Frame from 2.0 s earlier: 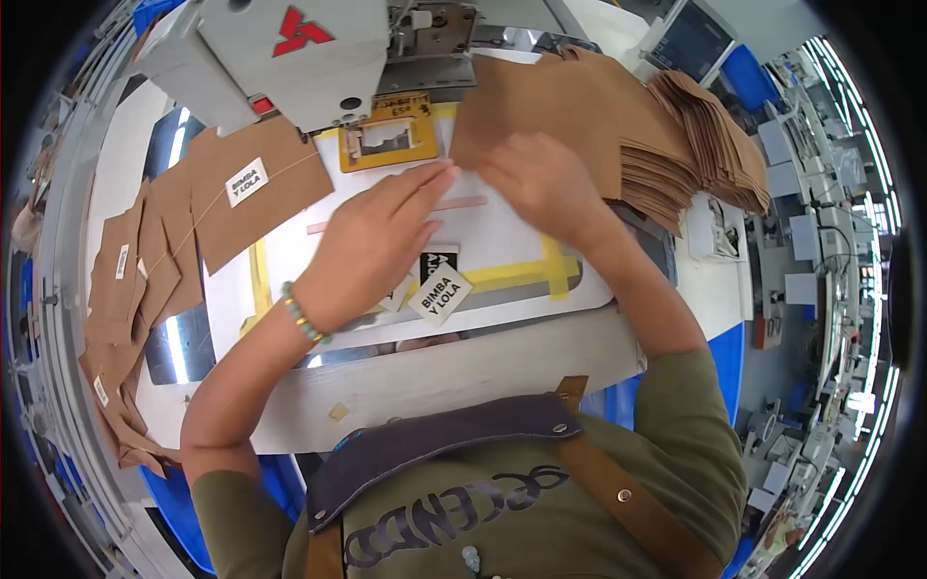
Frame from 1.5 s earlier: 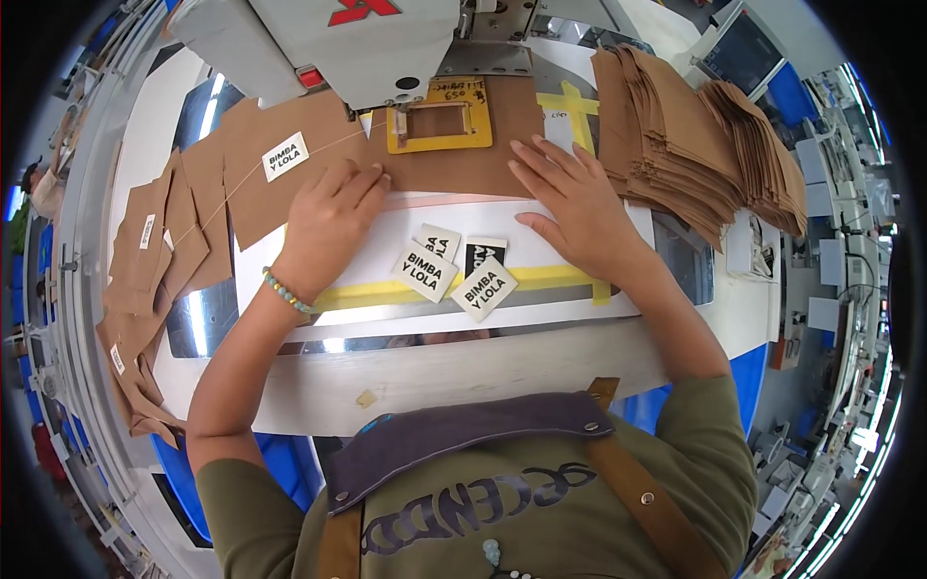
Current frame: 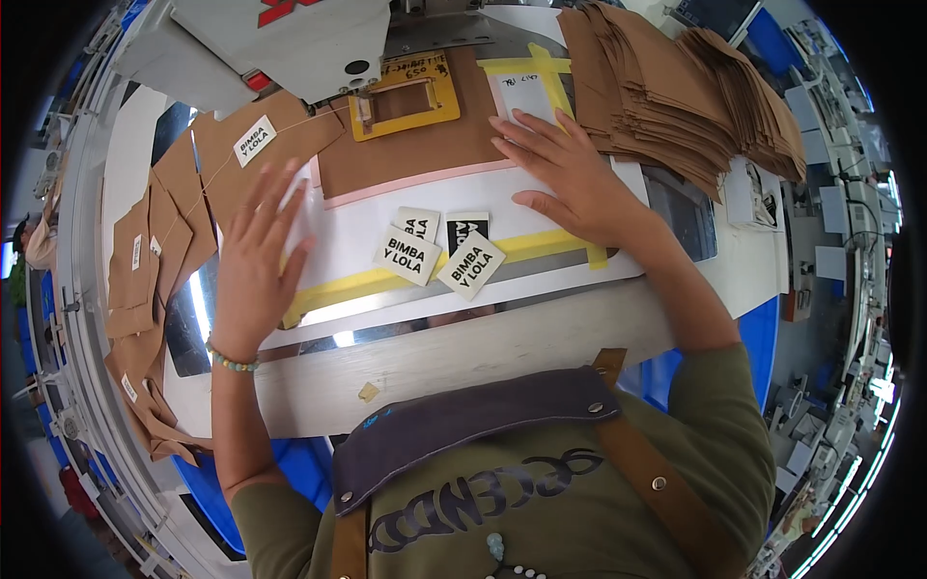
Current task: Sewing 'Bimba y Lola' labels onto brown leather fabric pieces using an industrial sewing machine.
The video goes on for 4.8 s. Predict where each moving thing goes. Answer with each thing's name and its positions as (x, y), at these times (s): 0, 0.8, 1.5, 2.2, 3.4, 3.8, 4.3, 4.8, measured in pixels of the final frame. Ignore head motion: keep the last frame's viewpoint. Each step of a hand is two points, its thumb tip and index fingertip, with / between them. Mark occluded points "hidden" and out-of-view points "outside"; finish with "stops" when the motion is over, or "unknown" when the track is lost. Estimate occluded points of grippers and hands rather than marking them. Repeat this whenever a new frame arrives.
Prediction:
white Bimba y Lola label: (471, 265) (471, 265) (471, 265) (445, 237) (404, 111) stops
left hand: (303, 239)/(304, 182) (337, 235)/(340, 180) (332, 231)/(335, 185) (401, 243)/(399, 180) (382, 172)/(386, 125) (364, 164)/(377, 129) (366, 160)/(372, 135) (341, 160)/(350, 120)
right hand: (513, 202)/(498, 143) (511, 198)/(497, 139) (502, 241)/(478, 217) (464, 223)/(465, 216) (444, 108)/(431, 105) (448, 130)/(429, 114) (446, 126)/(423, 118) (430, 127)/(394, 127)

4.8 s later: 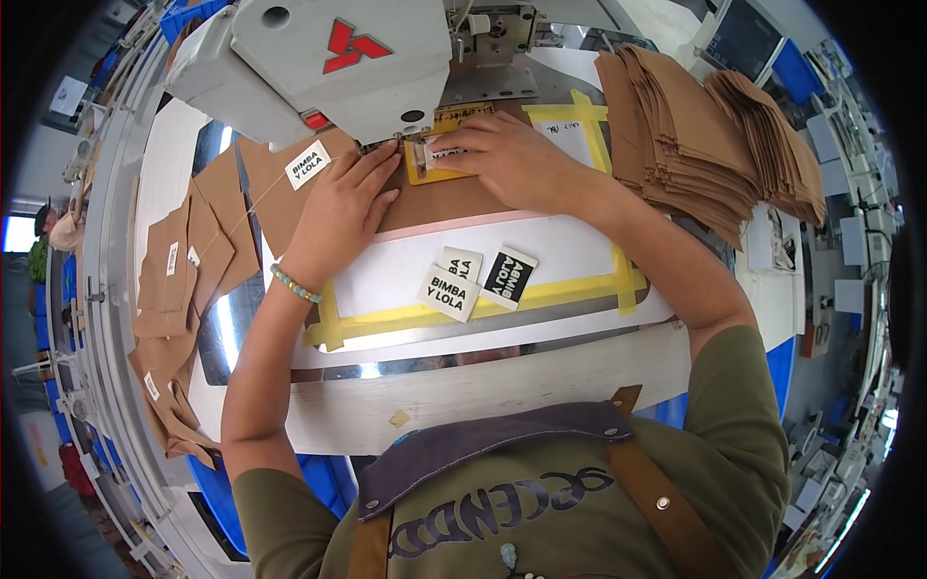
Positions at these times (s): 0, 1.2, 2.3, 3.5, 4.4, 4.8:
brown fabric piece: (446, 188) (449, 166) (447, 178) (438, 159) (458, 169) (354, 193)
brown fabric piece with sewn label: (297, 179) (297, 179) (297, 179) (297, 179) (297, 179) (264, 214)
white Bimba y Lola label: (445, 152) (442, 132) (408, 157) hidden (447, 152) (343, 201)
left hand: (387, 194)/(397, 155) (378, 198)/(386, 158) (400, 195)/(414, 165) (372, 175)/(365, 146) (386, 193)/(387, 181) (306, 269)/(306, 262)
right hand: (474, 169)/(440, 166) (487, 162)/(453, 152) (570, 115)/(556, 102) (568, 124)/(554, 114) (533, 206)/(529, 196) (558, 211)/(560, 209)

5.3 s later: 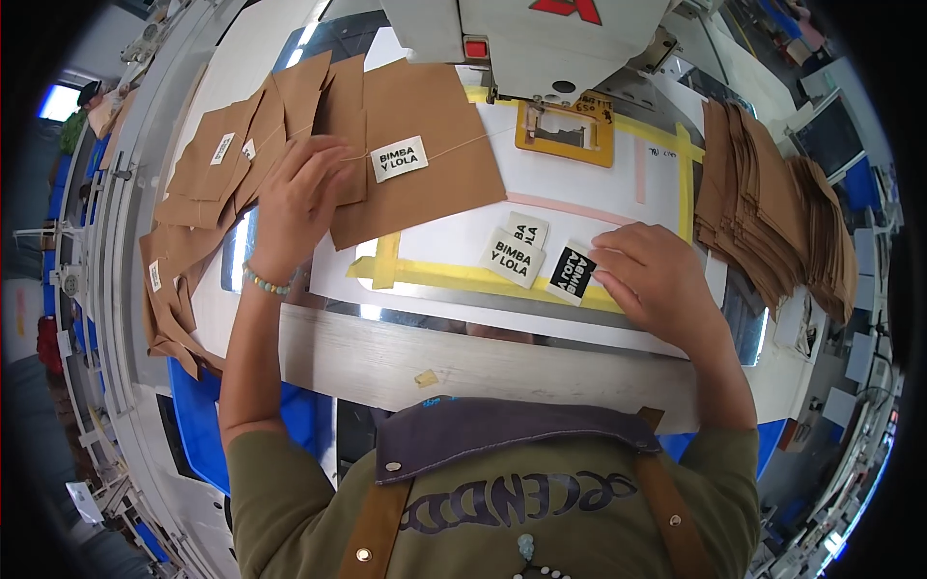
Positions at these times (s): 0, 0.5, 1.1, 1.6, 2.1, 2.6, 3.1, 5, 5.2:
brown fabric piece: (413, 152) (374, 146) (372, 144) (372, 144) (386, 136) (371, 134) stops
brown fabric piece with sewn label: (342, 123) (262, 144) (283, 188) (283, 188) hidden hidden hidden hidden hidden
brown fabric piece: hidden hidden hidden hidden (768, 159) (651, 155) (558, 150) (552, 166) (553, 163)
white Bimba y Lola label: (398, 158) (365, 148) (365, 151) (365, 151) (362, 140) stops
pile of labelled brown fabric pieces: (243, 145) (212, 168) (197, 188) (230, 157) stops
left hand: (345, 173)/(342, 155) (309, 176)/(277, 145) (253, 114)/(268, 84) (339, 136)/(354, 110) (358, 154)/(366, 110) (562, 217)/(593, 195) (448, 183)/(474, 162) (460, 232)/(480, 165) (461, 233)/(477, 166)
right hand: (602, 277)/(602, 263) (720, 208)/(719, 180) (782, 228)/(785, 207) (786, 220)/(785, 213) (788, 205)/(787, 201) (611, 224)/(605, 219) (609, 246)/(617, 203) unknown

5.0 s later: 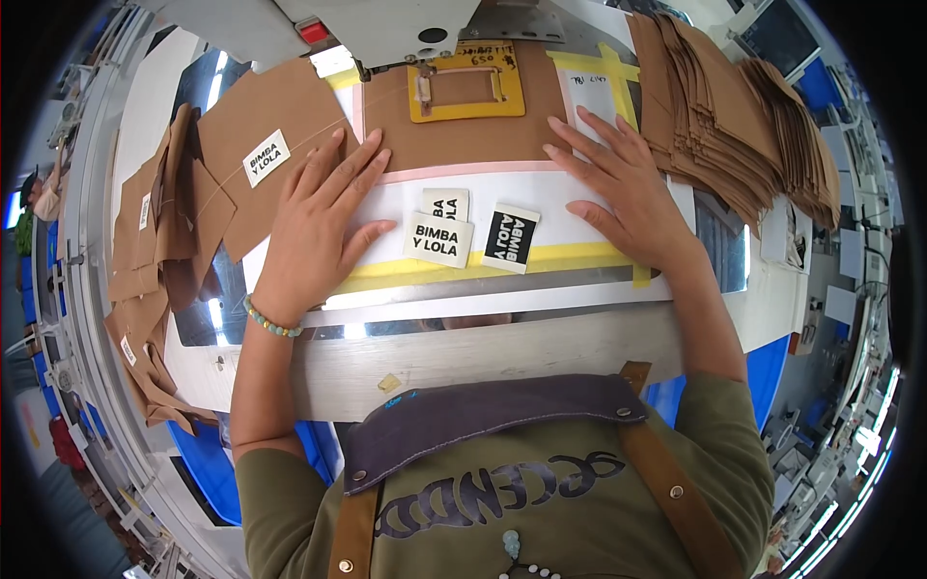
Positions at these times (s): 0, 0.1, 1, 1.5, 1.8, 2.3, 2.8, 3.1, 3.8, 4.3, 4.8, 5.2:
brown fabric piece: (461, 127) (459, 124) (464, 124) (464, 124) (464, 124) (464, 124) (464, 124) (464, 124) (470, 130) (464, 128) (456, 116) (451, 102)
white Bimba y Lola label with black back: (510, 237) (510, 237) (508, 236) (507, 224) (486, 189) (471, 163) (463, 88) (463, 88) (456, 90) (451, 93) (446, 80) (449, 62)
left hand: (384, 225)/(385, 148) (385, 225)/(382, 150) (391, 213)/(394, 157) (446, 213)/(456, 159) (455, 175)/(484, 158) (453, 169)/(459, 153) (431, 148)/(442, 105) (429, 144)/(435, 102) (410, 147)/(419, 103) (398, 147)/(398, 106) (377, 147)/(381, 108) (360, 139)/(364, 101)

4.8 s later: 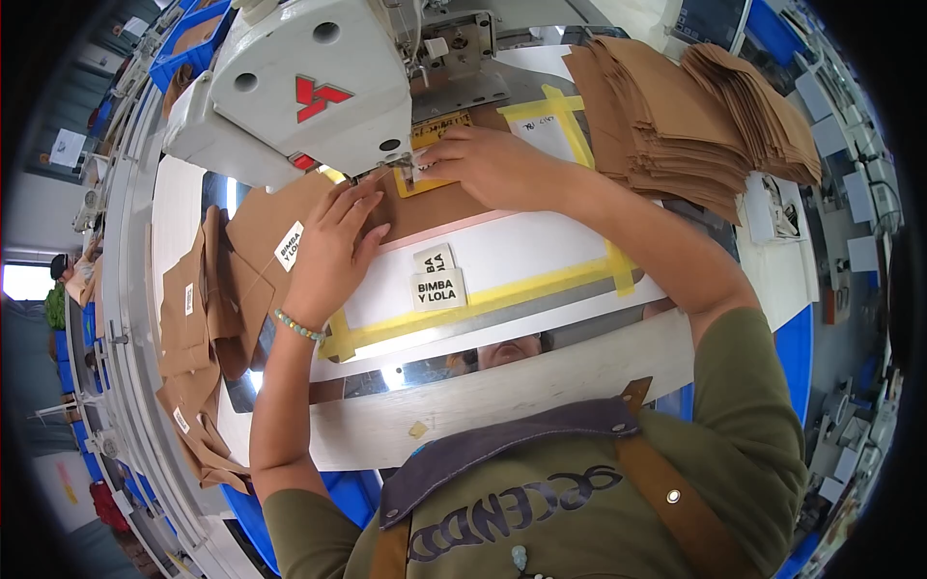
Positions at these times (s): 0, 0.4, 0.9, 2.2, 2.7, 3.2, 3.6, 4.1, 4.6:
brown fabric piece: (432, 200) (424, 189) (449, 175) (421, 209) (419, 186) (410, 186) (416, 183) (428, 208) (275, 234)
white Bimba y Lola label with black back: (424, 164) (423, 148) (431, 150) (394, 183) (394, 175) (394, 167) (394, 167) (426, 206) (270, 250)
pile of labelled brown fabric pieces: (200, 294) (200, 294) (200, 294) (200, 294) (200, 294) (200, 294) (200, 294) (200, 294) (187, 308)
left hand: (380, 232)/(377, 199) (366, 227)/(362, 195) (385, 225)/(384, 185) (397, 226)/(406, 191) (393, 208)/(401, 170) (353, 235)/(335, 190) (360, 220)/(352, 202) (363, 253)/(363, 250) (239, 302)/(238, 290)
right hand: (459, 176)/(426, 175) (459, 169)/(427, 161) (543, 108)/(523, 97) (537, 117)/(521, 109) (535, 118)/(519, 113) (487, 193)/(476, 172) (487, 206)/(484, 185) (520, 223)/(508, 218) (466, 295)/(459, 284)

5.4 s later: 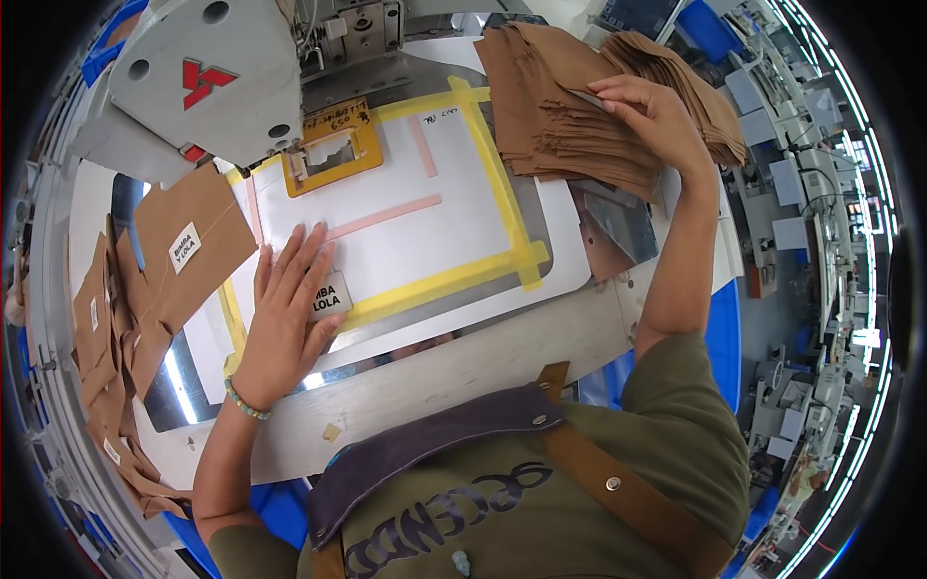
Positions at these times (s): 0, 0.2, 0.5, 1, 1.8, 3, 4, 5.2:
brown fabric piece: (568, 61) (566, 58) (558, 51) (451, 112) (450, 124) (403, 123) (350, 192) (449, 161)
brown fabric piece: hidden hidden hidden hidden (464, 118) (543, 100) (614, 93) (614, 93)
white Bimba y Lola label: (327, 297) (348, 307) (381, 322) stops
white Bimba y Lola label: (346, 285) (364, 289) (389, 294) stops
left hand: (336, 316)/(332, 247) (372, 327)/(377, 254) (393, 331)/(413, 265) (386, 229)/(393, 196) (377, 211)/(378, 208) (369, 218)/(366, 217) (294, 185)/(313, 130) (414, 233)/(454, 205)
right hand: (609, 105)/(597, 93) (609, 103)/(596, 92) (601, 80)/(597, 74) (437, 206)/(422, 196) (537, 133)/(525, 117) (613, 39)/(605, 32) (498, 232)/(469, 206) (584, 192)/(549, 165)

